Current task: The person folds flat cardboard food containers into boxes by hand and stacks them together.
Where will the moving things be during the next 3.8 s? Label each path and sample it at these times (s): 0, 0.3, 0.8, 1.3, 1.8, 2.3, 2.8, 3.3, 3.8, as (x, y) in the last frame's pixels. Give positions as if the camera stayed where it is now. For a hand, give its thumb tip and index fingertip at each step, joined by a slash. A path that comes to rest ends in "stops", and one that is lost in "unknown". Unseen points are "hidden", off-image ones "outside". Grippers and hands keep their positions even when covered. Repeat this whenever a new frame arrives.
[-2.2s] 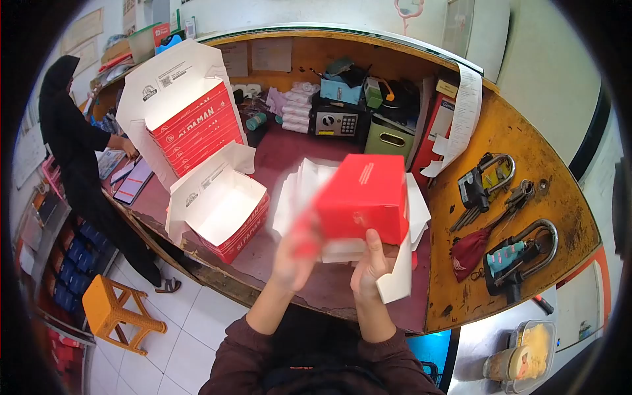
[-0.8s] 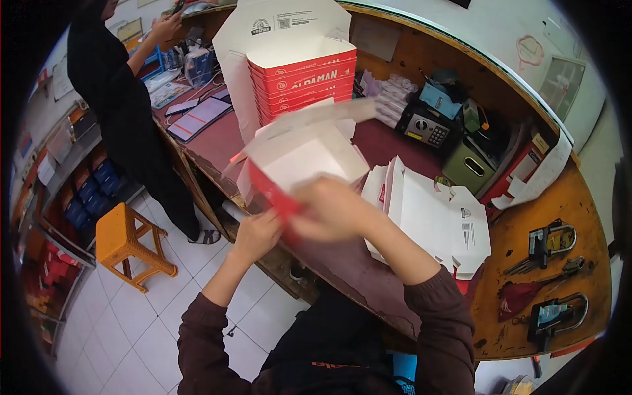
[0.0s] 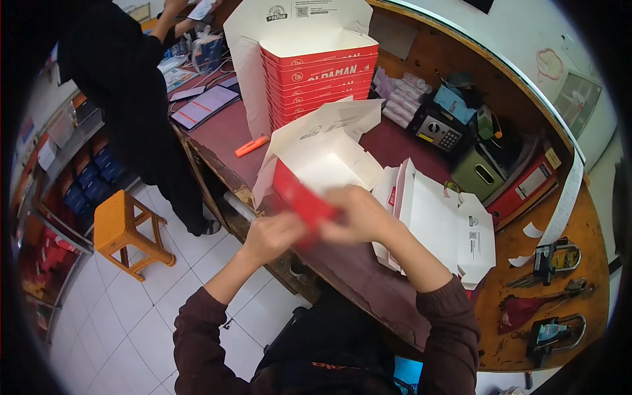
red and white cardboard food box: (324, 174) (324, 177) (323, 181) (336, 180) (330, 179) (335, 172) (346, 180) stops
red and white cardboard food box: (440, 223) (440, 223) (440, 223) (440, 223) (440, 223) (440, 223) (428, 221) (428, 220) (445, 213)
left hand: (296, 233)/(302, 228) (295, 231)/(300, 226) (295, 233)/(306, 226) (279, 213)/(286, 195) (326, 230)/(315, 191) (323, 215)/(314, 210) (433, 276)/(436, 256) (434, 269)/(438, 259) (477, 215)/(475, 215)
right hand: (325, 222)/(334, 214) (317, 230)/(326, 221) (320, 229)/(327, 224) (308, 205)/(311, 204) (359, 137)/(369, 137) (359, 147)/(362, 149) (518, 217)/(493, 201) (446, 278)/(445, 276) (436, 282)/(433, 274)

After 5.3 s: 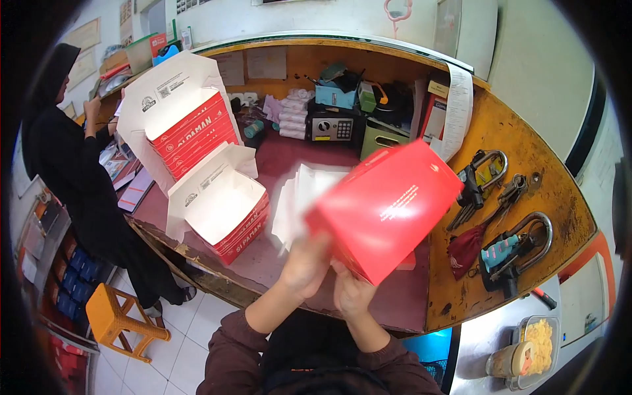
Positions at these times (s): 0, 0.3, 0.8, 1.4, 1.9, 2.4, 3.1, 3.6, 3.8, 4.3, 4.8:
red and white cardboard food box: (383, 209) (354, 252) (363, 213) (336, 185) (354, 205) (340, 226) (202, 206) (207, 206) (207, 207) (222, 207) (225, 201)
left hand: (324, 233)/(326, 207) (275, 206)/(297, 207) (326, 253)/(343, 245) (324, 236)/(323, 226) (284, 222)/(313, 216) (329, 271)/(318, 275) (201, 253)/(201, 244) (207, 255)/(211, 250) (212, 253)/(215, 248) (206, 245)/(203, 228) (237, 240)/(219, 231)
right hand: (332, 267)/(355, 240) (406, 257)/(386, 238) (397, 251)/(403, 231) (413, 241)/(401, 219) (371, 235)/(387, 215) (353, 232)/(372, 211) (204, 251)/(212, 246) (215, 242)/(219, 237) (220, 238)/(224, 236) (210, 228)/(223, 226) (236, 173)/(248, 173)

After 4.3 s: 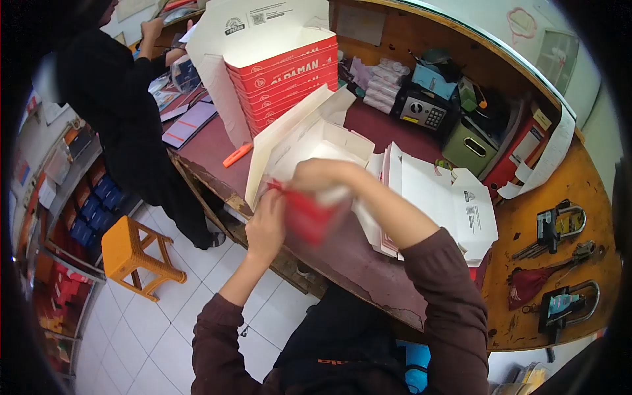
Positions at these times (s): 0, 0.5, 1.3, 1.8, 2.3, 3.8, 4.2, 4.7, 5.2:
red and white cardboard food box: (318, 173) (320, 165) (331, 168) stops
red and white cardboard food box: (439, 205) (439, 205) (422, 202) (438, 203) (437, 207) (463, 213) (486, 237) (460, 227) (469, 220)
left hand: (279, 211)/(281, 191) (321, 214)/(307, 201) (426, 258)/(434, 234) (454, 189)/(448, 194) (454, 235)/(458, 220) (446, 255)/(468, 271) (456, 259)/(465, 242) (455, 246)/(456, 236) (459, 253)/(463, 240)
right hand: (291, 193)/(305, 193) (330, 133)/(339, 136) (498, 173)/(466, 172) (430, 268)/(416, 270) (500, 262)/(503, 260) (488, 274)/(497, 256) (506, 270)/(502, 250) (517, 264)/(514, 247) (484, 258)/(494, 247)

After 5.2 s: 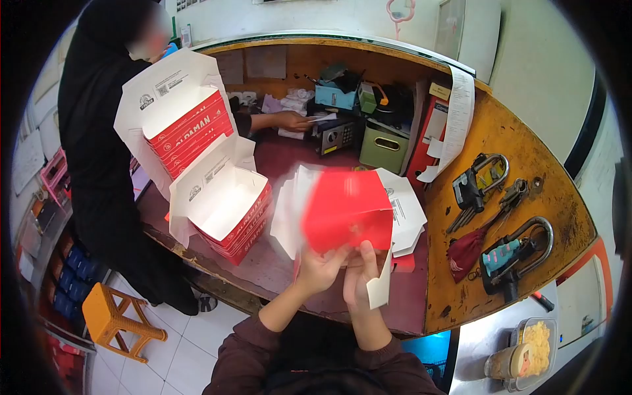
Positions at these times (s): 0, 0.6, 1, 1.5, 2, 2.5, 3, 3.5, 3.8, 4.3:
red and white cardboard food box: (348, 210) (331, 220) (307, 233) (187, 199) (185, 198) (201, 194) (209, 198) (193, 204) (203, 205) (203, 205)
red and white cardboard food box: (303, 207) (303, 207) (303, 207) (303, 207) (303, 207) (303, 207) (303, 207) (303, 207) (331, 212) (335, 214)
left hand: (346, 242)/(347, 230) (319, 235)/(324, 246) (301, 243)/(291, 220) (206, 253)/(201, 241) (211, 248)/(211, 244) (201, 243)/(197, 228) (230, 243)/(208, 222) (243, 244)/(220, 229) (350, 270)/(353, 244) (349, 236)/(347, 234)
right hand: (367, 240)/(378, 227) (347, 250)/(369, 227) (297, 258)/(299, 237) (210, 242)/(215, 236) (220, 240)/(227, 230) (201, 227)/(203, 224) (234, 165)/(248, 167) (281, 142)/(271, 141) (350, 182)/(327, 179) (332, 280)/(326, 266)

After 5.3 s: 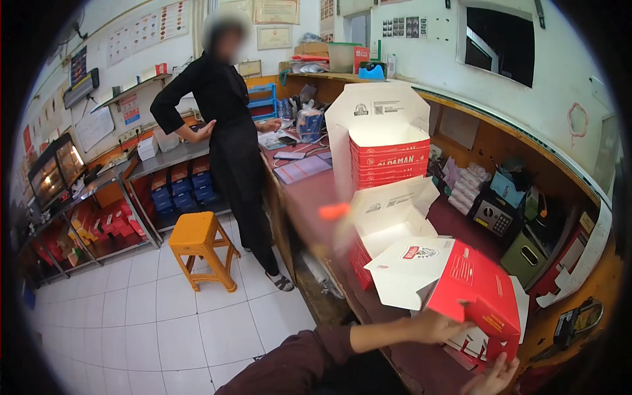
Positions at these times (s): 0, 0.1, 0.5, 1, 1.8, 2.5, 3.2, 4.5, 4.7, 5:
red and white cardboard food box: (464, 286) (475, 299) (487, 320) (498, 328) (475, 339) (477, 307) (485, 297) (477, 308) (450, 263) (395, 227)
left hand: (468, 329)/(476, 306) (471, 343)/(478, 319) (450, 294)/(481, 301) (455, 296)/(466, 305) (452, 349)/(474, 328) (463, 319)/(469, 286) (466, 328)/(474, 306) (436, 327)/(435, 299) (422, 288)/(421, 266) (365, 270)/(368, 255)
right hand: (500, 361)/(502, 353) (492, 362)/(498, 354) (475, 374)/(500, 358) (445, 348)/(469, 337) (468, 349)/(491, 341) (512, 355)/(508, 340) (489, 331)/(493, 318) (452, 308)/(463, 297) (418, 305)/(430, 300) (386, 276)/(394, 273)

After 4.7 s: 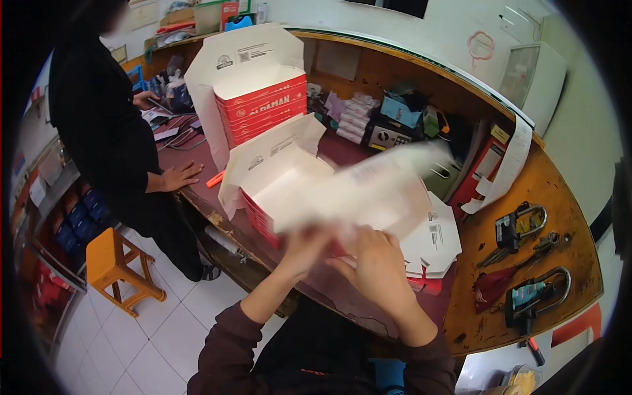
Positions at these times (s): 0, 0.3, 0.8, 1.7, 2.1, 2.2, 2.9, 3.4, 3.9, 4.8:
red and white cardboard food box: (360, 202) (284, 180) (268, 169) (284, 178) (292, 172) (291, 170) (306, 177) stops
red and white cardboard food box: (406, 218) (406, 218) (406, 218) (406, 218) (406, 218) (406, 218) (402, 224) (420, 187) (420, 218) (462, 226)
left hand: (336, 233)/(327, 209) (268, 233)/(265, 216) (259, 223)/(264, 220) (276, 223)/(259, 194) (287, 222)/(270, 200) (295, 224)/(279, 206) (388, 271)/(395, 252) (390, 210)/(391, 204) (416, 264)/(420, 242) (404, 225)/(415, 219)
right hand: (340, 254)/(350, 244) (291, 235)/(299, 228) (276, 216)/(288, 209) (296, 143)/(307, 143) (311, 143)/(313, 143) (333, 138)/(332, 138) (413, 275)/(404, 270) (383, 268)/(371, 265) (442, 271)/(448, 272) (406, 272)/(425, 255)

